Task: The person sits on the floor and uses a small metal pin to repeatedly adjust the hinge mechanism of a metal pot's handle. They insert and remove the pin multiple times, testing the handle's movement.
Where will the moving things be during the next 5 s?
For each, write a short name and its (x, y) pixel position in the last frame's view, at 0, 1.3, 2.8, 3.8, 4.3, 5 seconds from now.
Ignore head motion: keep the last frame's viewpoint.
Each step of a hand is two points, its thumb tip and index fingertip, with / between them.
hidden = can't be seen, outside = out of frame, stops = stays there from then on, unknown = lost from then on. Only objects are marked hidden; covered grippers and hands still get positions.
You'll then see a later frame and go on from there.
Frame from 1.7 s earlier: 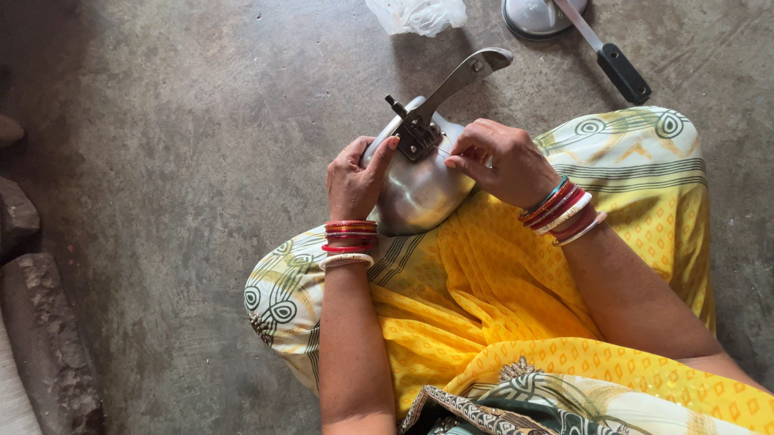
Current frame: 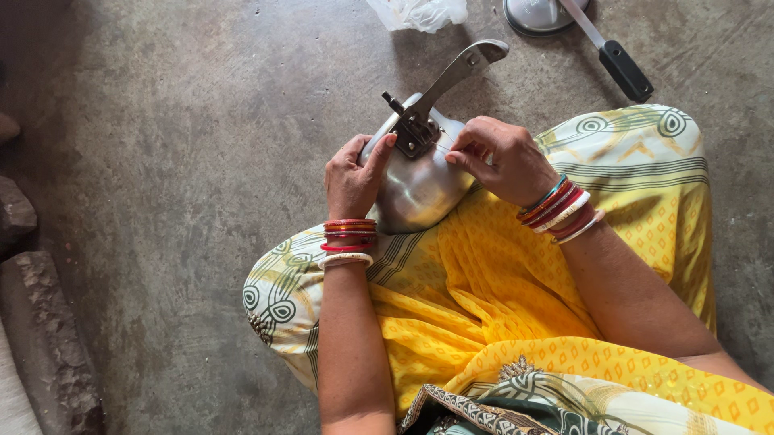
small metal pin: (441, 149) (442, 149) (455, 130) (433, 153) hidden hidden
left hand: (393, 138)/(382, 146) (392, 137)/(381, 146) (381, 130)/(376, 152) (389, 134)/(376, 161) (388, 134)/(375, 164) (400, 140)/(381, 161)
right hand: (449, 159)/(457, 148) (450, 158)/(456, 149) (462, 137)/(472, 132) (441, 159)/(449, 156) (447, 151)/(458, 148) (451, 155)/(460, 151)

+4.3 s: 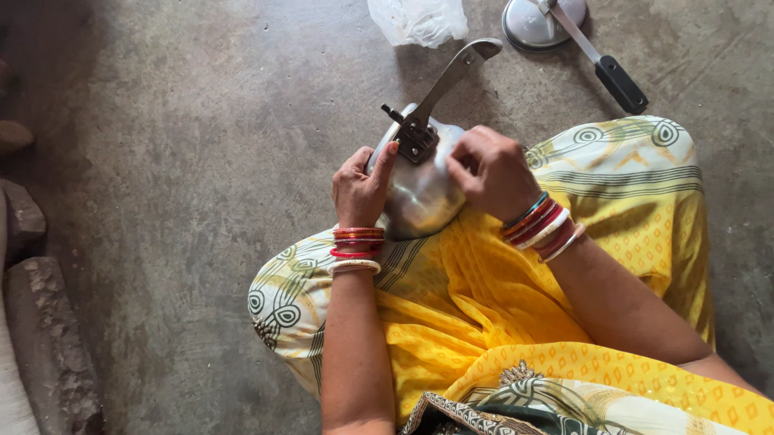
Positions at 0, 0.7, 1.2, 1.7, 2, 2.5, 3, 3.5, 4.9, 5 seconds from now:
metal pressure cooker pot with handle: (421, 176) (425, 177) (424, 176) (425, 174) (424, 173) (384, 157) (384, 157) (389, 160) (355, 165) (359, 167)
small metal pin: hidden hidden hidden hidden hidden (452, 134) (446, 158) (486, 126) (422, 159) (424, 153)
left hand: (392, 145)/(379, 173) (404, 151)/(385, 171) (403, 150)/(385, 174) (407, 150)/(387, 170) (406, 153)/(390, 171) (397, 153)/(377, 179) (406, 155)/(381, 174) (428, 183)/(388, 188) (363, 166)/(337, 157) (356, 167)/(336, 157)
right hand: (449, 161)/(461, 159) (454, 165)/(462, 161) (452, 165)/(461, 163) (454, 171)/(457, 166) (457, 162)/(466, 160) (451, 157)/(457, 157) (448, 162)/(453, 162) (483, 134)/(485, 138) (426, 171)/(425, 173) (429, 168)/(426, 169)

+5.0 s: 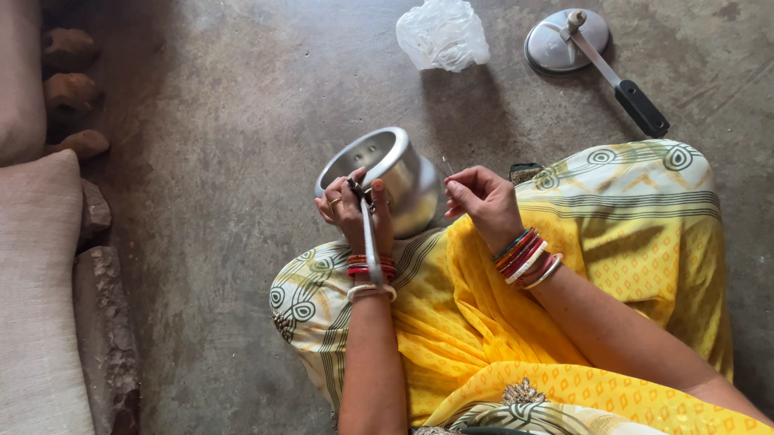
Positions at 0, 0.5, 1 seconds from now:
metal pressure cooker pot with handle: (383, 180) (398, 189) (396, 189)
right hand: (450, 183)/(448, 184) (415, 200)/(410, 191) (409, 209)/(404, 198)

